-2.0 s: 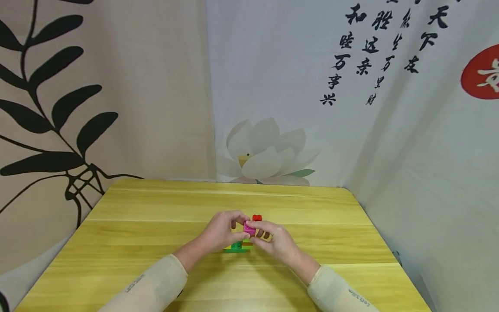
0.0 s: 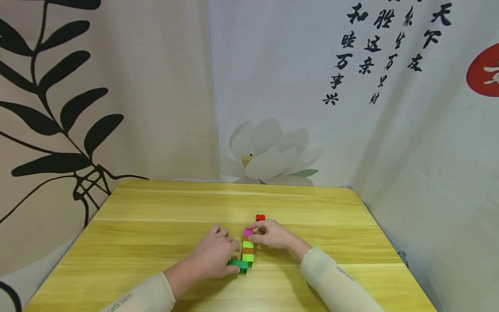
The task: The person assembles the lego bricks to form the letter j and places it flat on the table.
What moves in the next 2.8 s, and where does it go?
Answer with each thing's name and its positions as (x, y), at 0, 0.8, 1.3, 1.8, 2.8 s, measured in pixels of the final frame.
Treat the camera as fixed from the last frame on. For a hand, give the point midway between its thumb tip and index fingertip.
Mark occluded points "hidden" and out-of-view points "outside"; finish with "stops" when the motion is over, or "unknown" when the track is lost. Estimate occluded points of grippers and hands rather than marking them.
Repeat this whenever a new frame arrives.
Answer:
small red lego brick: (260, 218) (259, 217) (248, 223) stops
left hand: (235, 262) (246, 263) (246, 265) (245, 265) (201, 242)
right hand: (242, 234) (259, 220) (248, 228) (248, 228) (244, 222)

